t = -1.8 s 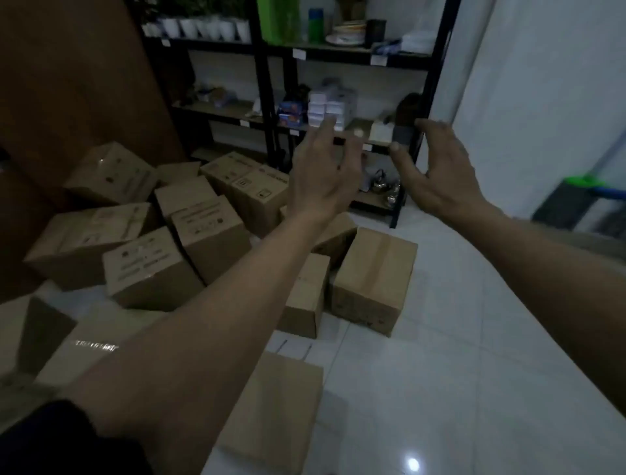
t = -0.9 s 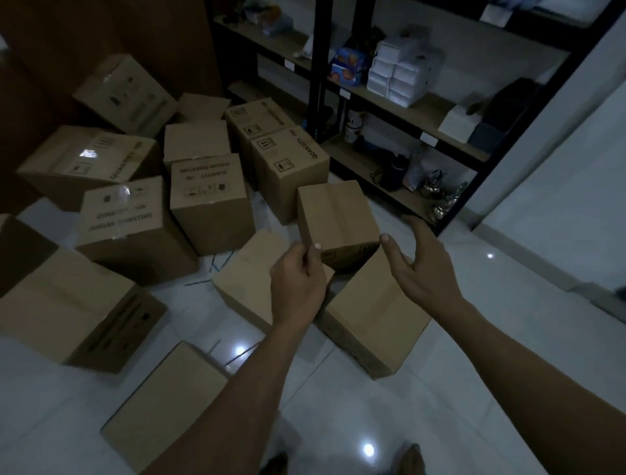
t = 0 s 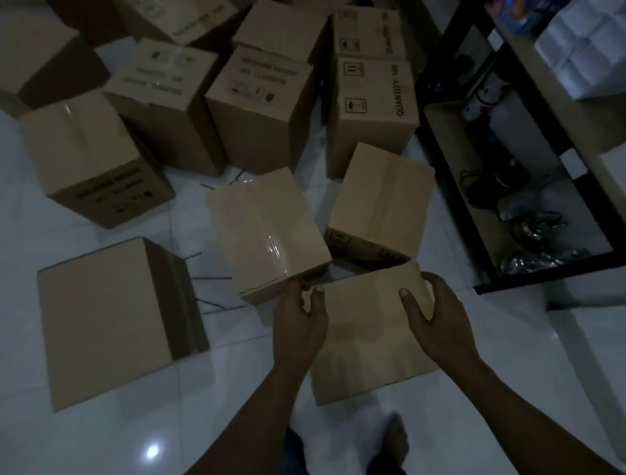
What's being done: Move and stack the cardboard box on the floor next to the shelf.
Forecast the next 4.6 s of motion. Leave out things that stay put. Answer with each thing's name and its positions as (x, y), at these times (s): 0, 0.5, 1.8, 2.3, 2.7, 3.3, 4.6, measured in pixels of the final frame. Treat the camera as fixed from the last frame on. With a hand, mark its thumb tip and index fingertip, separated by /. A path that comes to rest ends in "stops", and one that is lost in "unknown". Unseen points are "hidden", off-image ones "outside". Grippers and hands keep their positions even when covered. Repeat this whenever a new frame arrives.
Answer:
brown taped cardboard box: (370, 331) (370, 331) (377, 341) (445, 364) (589, 449) outside (592, 353)
left hand: (317, 287)/(316, 288) (357, 310)/(345, 310) (299, 333)/(294, 342) (360, 348)/(345, 353) (504, 422)/(466, 420) (556, 401)/(528, 402) (548, 357)/(535, 358)
right hand: (403, 291)/(418, 273) (428, 292)/(434, 274) (428, 292)/(438, 292) (538, 322)/(530, 319) outside outside (617, 340)/(625, 310)

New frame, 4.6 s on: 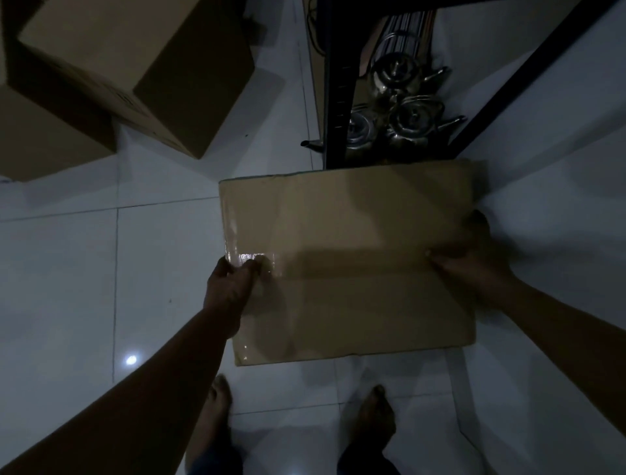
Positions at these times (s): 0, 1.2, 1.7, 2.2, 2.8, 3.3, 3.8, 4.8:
brown taped cardboard box: (350, 262) (378, 253) (281, 227) stops
left hand: (261, 258)/(251, 258) (296, 276)/(263, 261) (165, 248)/(152, 234) unknown
right hand: (422, 253)/(466, 207) (381, 282)/(404, 235) (269, 242)/(296, 198) outside unknown

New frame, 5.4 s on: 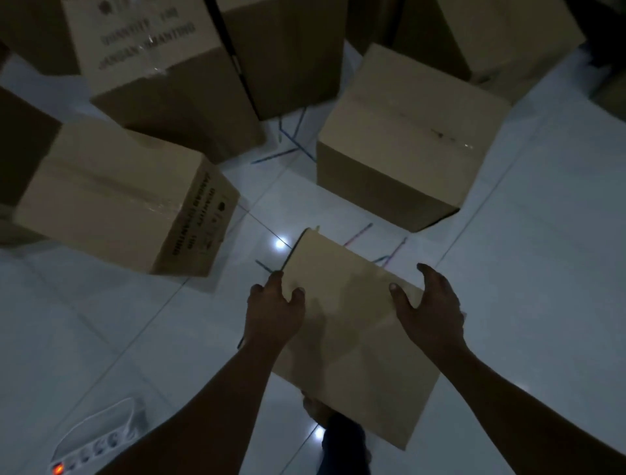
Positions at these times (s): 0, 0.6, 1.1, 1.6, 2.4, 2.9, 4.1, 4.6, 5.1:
plain-sided brown cardboard box: (352, 338) (354, 331) (360, 334) (419, 347) hidden hidden hidden hidden outside
left hand: (301, 289)/(281, 272) (290, 297)/(262, 285) (291, 301)/(275, 302) (301, 310)/(282, 304) unknown
right hand: (391, 286)/(419, 265) (397, 325)/(453, 321) (415, 330)/(458, 338) (557, 346)/(610, 344) unknown

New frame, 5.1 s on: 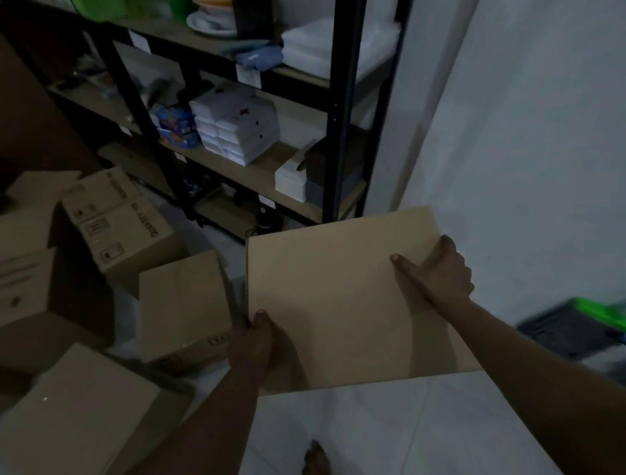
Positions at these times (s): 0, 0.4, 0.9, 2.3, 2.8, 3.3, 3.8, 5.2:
plain-sided brown cardboard box: (354, 302) (343, 287) (350, 290) (359, 284) (365, 262) (375, 254) (392, 255) (392, 255)
left hand: (258, 308)/(251, 319) (285, 300)/(274, 314) (351, 298)/(341, 313) (377, 291)/(365, 298) (381, 274)/(365, 280) (379, 272)/(369, 280) (315, 273)/(295, 280) outside
right hand: (392, 254)/(441, 238) (374, 225)/(404, 197) (385, 216)/(389, 189) (386, 244)/(382, 228) (386, 248)/(381, 231) (383, 252)/(382, 233) (321, 253)/(323, 240) outside

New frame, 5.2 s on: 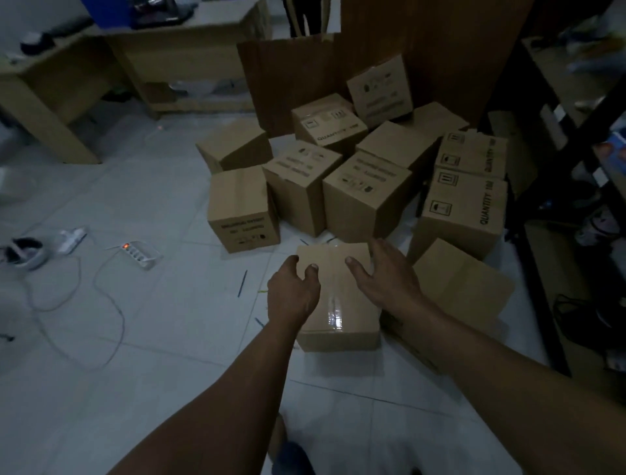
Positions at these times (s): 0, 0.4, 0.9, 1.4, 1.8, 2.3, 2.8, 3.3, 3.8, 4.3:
cardboard box with clear tape: (337, 296) (337, 296) (337, 296) (337, 296) (337, 296) (335, 297) (336, 302) (334, 297) (327, 296) (376, 329)
left hand: (313, 260)/(293, 251) (289, 246)/(282, 238) (299, 245)/(295, 235) (319, 255)/(320, 248) (322, 255)/(323, 247) (322, 255)/(323, 242) (323, 256)/(316, 250) (315, 246)/(308, 247) (288, 236)/(286, 245) (290, 218)/(299, 214)
right hand: (348, 254)/(360, 250) (315, 259)/(338, 254) (329, 263)/(349, 269) (336, 283)/(355, 293) (336, 295)/(355, 307) (341, 300)/(364, 314) (344, 305)/(371, 323) (346, 302)/(377, 319) (348, 307)/(393, 332) (430, 407)/outside

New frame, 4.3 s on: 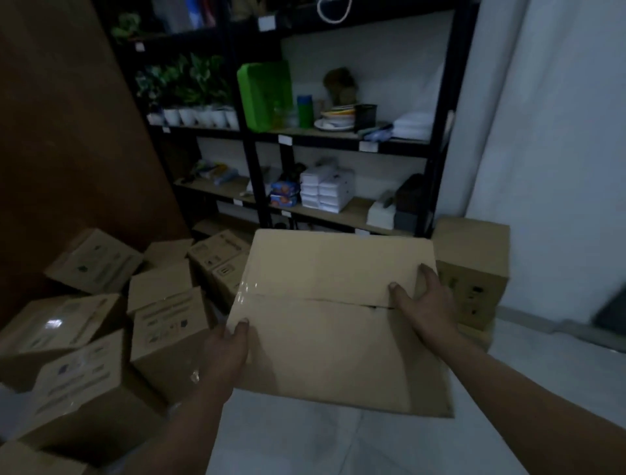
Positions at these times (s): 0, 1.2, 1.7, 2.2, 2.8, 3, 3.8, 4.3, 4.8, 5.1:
cardboard box with clear tape: (340, 315) (504, 275) (550, 240) (531, 189) (527, 196) (524, 201) (524, 210) (531, 190) (526, 185) (522, 180)
left hand: (243, 319)/(232, 323) (388, 259)/(367, 269) (446, 234)/(425, 250) (463, 191)/(437, 209) (471, 209)/(450, 227) (471, 217)/(453, 236) (482, 221)/(465, 239) (523, 211)/(507, 229) (524, 206)/(511, 220) (516, 200)/(503, 212)
right hand: (394, 283)/(422, 266) (608, 239)/outside outside (575, 151)/(587, 145) (539, 162)/(539, 153) (532, 169)/(528, 160) (529, 191)/(518, 184) (549, 196)/(544, 189) (544, 188)/(539, 183) (536, 186)/(533, 180)

